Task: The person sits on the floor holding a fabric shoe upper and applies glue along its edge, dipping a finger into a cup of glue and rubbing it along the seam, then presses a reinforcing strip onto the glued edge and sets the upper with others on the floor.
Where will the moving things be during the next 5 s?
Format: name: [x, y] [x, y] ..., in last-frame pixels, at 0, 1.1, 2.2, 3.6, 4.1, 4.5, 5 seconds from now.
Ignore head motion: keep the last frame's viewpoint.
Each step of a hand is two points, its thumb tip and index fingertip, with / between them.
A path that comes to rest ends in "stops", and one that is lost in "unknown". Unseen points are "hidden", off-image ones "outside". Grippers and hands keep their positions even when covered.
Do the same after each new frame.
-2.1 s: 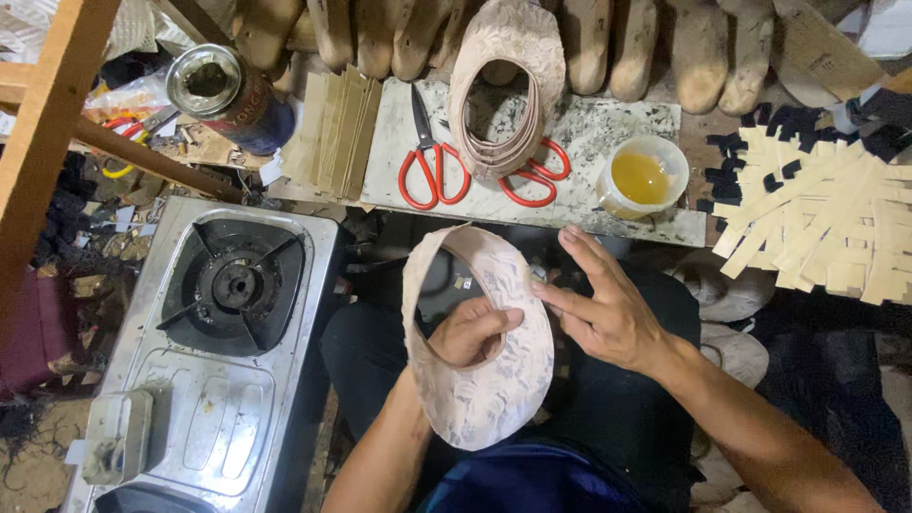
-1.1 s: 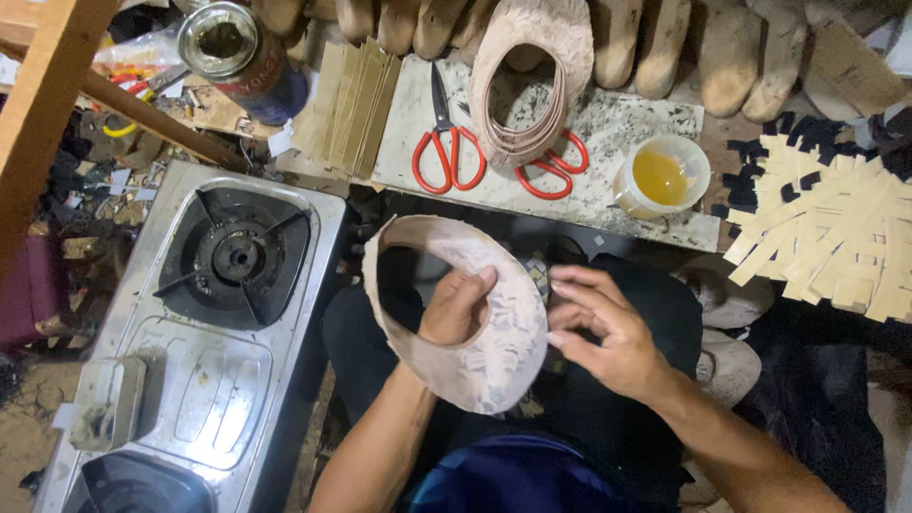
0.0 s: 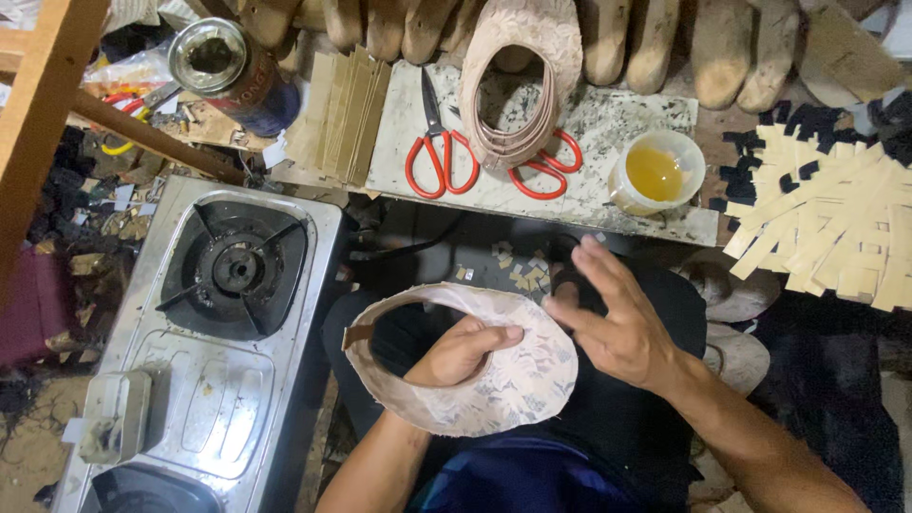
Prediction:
beige lace shoe upper: [499, 373] [492, 392] [494, 394] [487, 396] [498, 362] [499, 359] [521, 371]
left hand: [517, 335]/[544, 320] [509, 333]/[526, 334] [530, 347]/[549, 333] [524, 350]/[544, 335] [494, 294]/[511, 298] [493, 301]/[511, 291] [520, 324]/[534, 272]
right hand: [579, 311]/[545, 301] [624, 213]/[647, 163] [584, 334]/[569, 330] [568, 312]/[544, 305] [626, 216]/[654, 167] [634, 240]/[640, 233] [578, 302]/[557, 282]

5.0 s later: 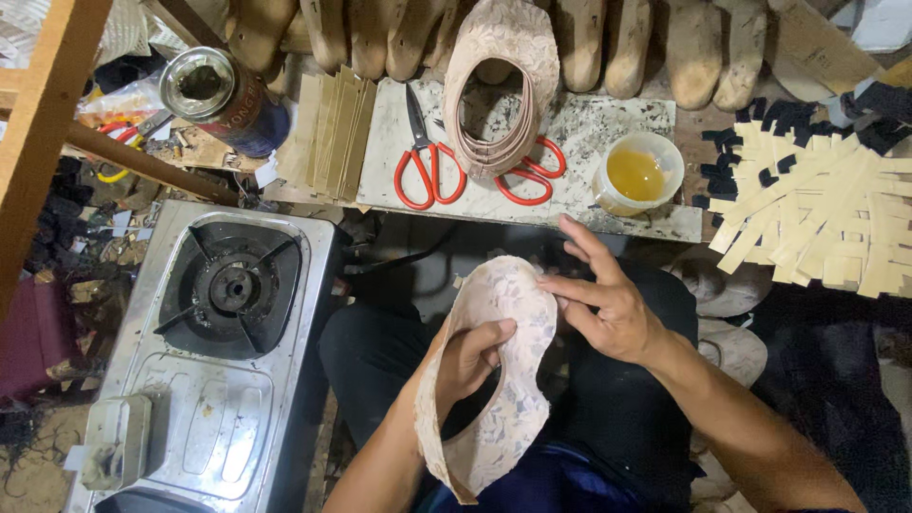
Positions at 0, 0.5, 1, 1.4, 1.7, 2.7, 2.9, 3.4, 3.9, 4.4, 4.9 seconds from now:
beige lace shoe upper: [510, 373] [504, 367] [499, 353] [499, 361] [492, 362] [500, 352] [498, 335] [494, 347] [500, 334] [496, 335] [499, 319]
left hand: [507, 327]/[519, 276] [499, 311]/[509, 272] [489, 295]/[498, 287] [503, 313]/[514, 308] [489, 315]/[497, 308] [497, 307]/[502, 280] [488, 291]/[487, 269] [495, 316]/[508, 322] [498, 304]/[513, 317] [500, 301]/[520, 309] [497, 289]/[505, 307]
right hand: [563, 303]/[541, 284] [568, 320]/[543, 310] [531, 344]/[535, 282] [600, 211]/[625, 174] [622, 199]/[643, 195] [551, 304]/[522, 300] [533, 332]/[519, 293] [604, 216]/[629, 173] [572, 315]/[563, 288] [561, 332]/[530, 324] [536, 348]/[532, 298]

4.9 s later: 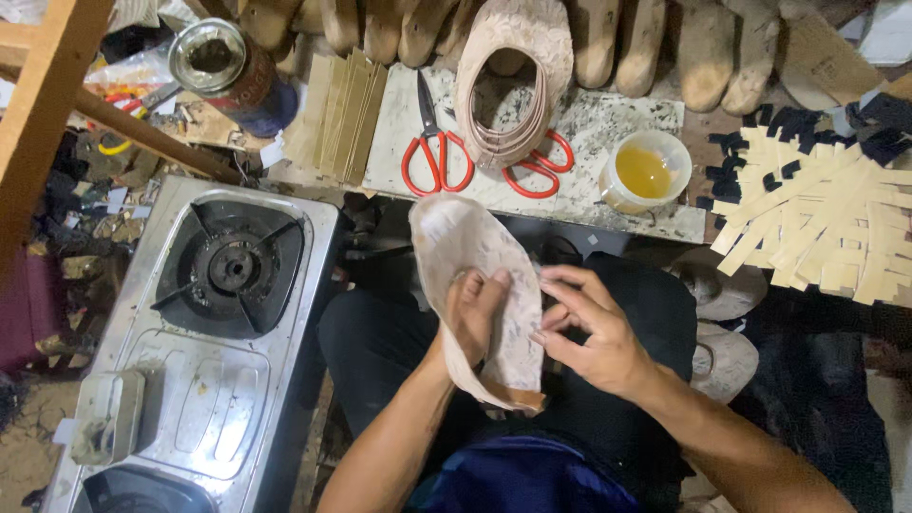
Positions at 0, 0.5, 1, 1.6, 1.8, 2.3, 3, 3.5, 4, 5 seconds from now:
beige lace shoe upper: [506, 306] [470, 278] [476, 268] [474, 260] [487, 283] [480, 272] [445, 274] [769, 343] outside outside
left hand: [505, 276]/[512, 295] [495, 298]/[509, 297] [501, 292]/[517, 293] [505, 293]/[518, 295] [502, 293]/[518, 287] [499, 293]/[517, 289] [503, 297]/[519, 299] [562, 327]/[568, 321] [606, 403]/[602, 395] [590, 407]/[586, 396]
right hand: [543, 336]/[541, 285] [624, 212]/[650, 196] [557, 331]/[524, 306] [553, 341]/[527, 342] [546, 356]/[525, 363] [548, 365]/[521, 359] [532, 395]/[573, 313] [811, 467]/[911, 442] outside outside

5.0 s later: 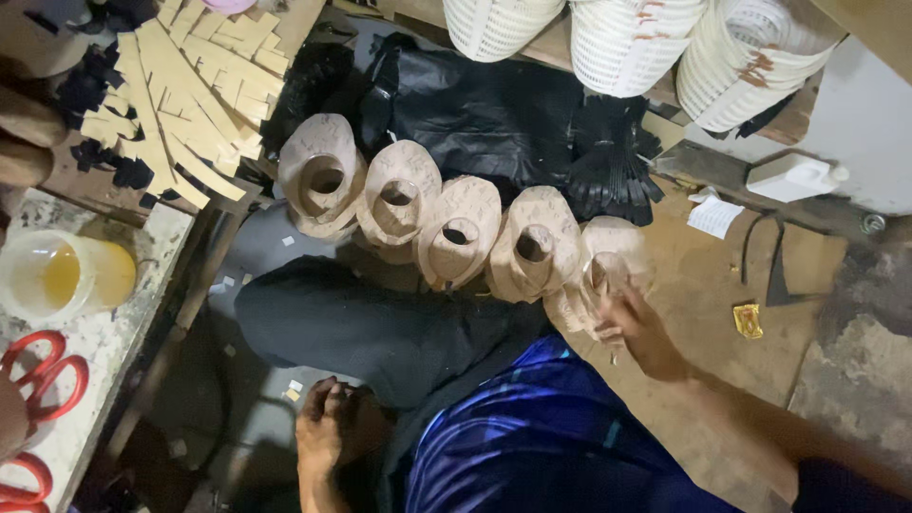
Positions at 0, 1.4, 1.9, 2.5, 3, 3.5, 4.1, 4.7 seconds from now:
beige lace shoe upper: outside outside outside [10, 354] [347, 453] outside outside [356, 493]
left hand: [338, 381]/[339, 373] outside outside outside outside/[170, 501] outside outside outside
right hand: [600, 305]/[601, 275] [321, 398]/[294, 381] [324, 364]/[307, 367] [282, 419]/[268, 410] [235, 424]/[207, 402] [58, 373]/[9, 337] [23, 386]/[41, 356] [203, 507]/outside

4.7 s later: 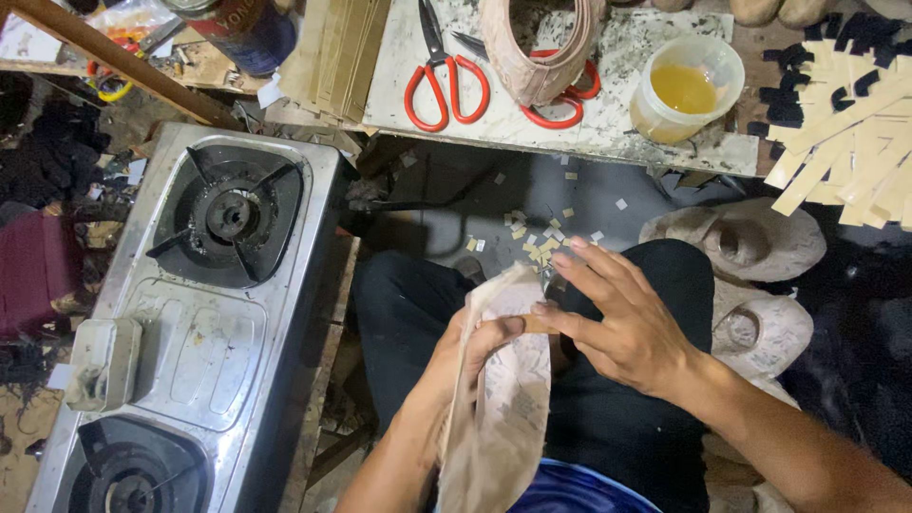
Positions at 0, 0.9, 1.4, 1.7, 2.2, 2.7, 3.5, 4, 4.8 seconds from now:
beige lace shoe upper: [502, 399] [482, 380] [443, 381] [456, 381] [506, 386] [510, 396] [492, 387] [462, 381] [464, 374]
left hand: [513, 326]/[529, 300] [465, 319]/[470, 307] [429, 318]/[439, 302] [465, 304]/[478, 284] [513, 313]/[532, 294] [508, 291]/[519, 283] [480, 279]/[488, 254] [484, 321]/[504, 330] [485, 306]/[509, 307]
right hand: [577, 327]/[542, 308] [634, 239]/[619, 216] [650, 114]/[679, 79] [631, 214]/[634, 201] [572, 326]/[532, 309] [555, 329]/[550, 286] [568, 330]/[537, 315] [605, 201]/[618, 163] [571, 343]/[553, 302]

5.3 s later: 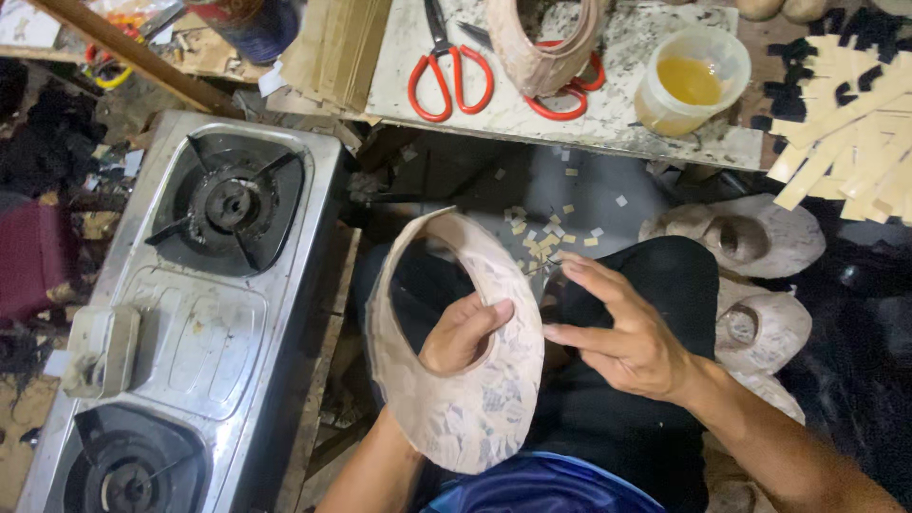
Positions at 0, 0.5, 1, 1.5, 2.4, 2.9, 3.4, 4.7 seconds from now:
beige lace shoe upper: [482, 370] [485, 364] [491, 376] [466, 388] [487, 382] [483, 396] [481, 390] [478, 408]
left hand: [508, 308]/[533, 316] [493, 296]/[519, 293] [506, 323]/[522, 336] [473, 339]/[498, 349] [500, 323]/[522, 335] [524, 358]/[545, 343] [510, 339]/[531, 330] [503, 345]/[520, 352]
right hand: [580, 338]/[548, 325] [568, 331]/[542, 322] [570, 297]/[561, 251] [649, 101]/[683, 63] [584, 351]/[562, 326] [572, 344]/[541, 335] [572, 346]/[550, 338] [583, 297]/[548, 279]

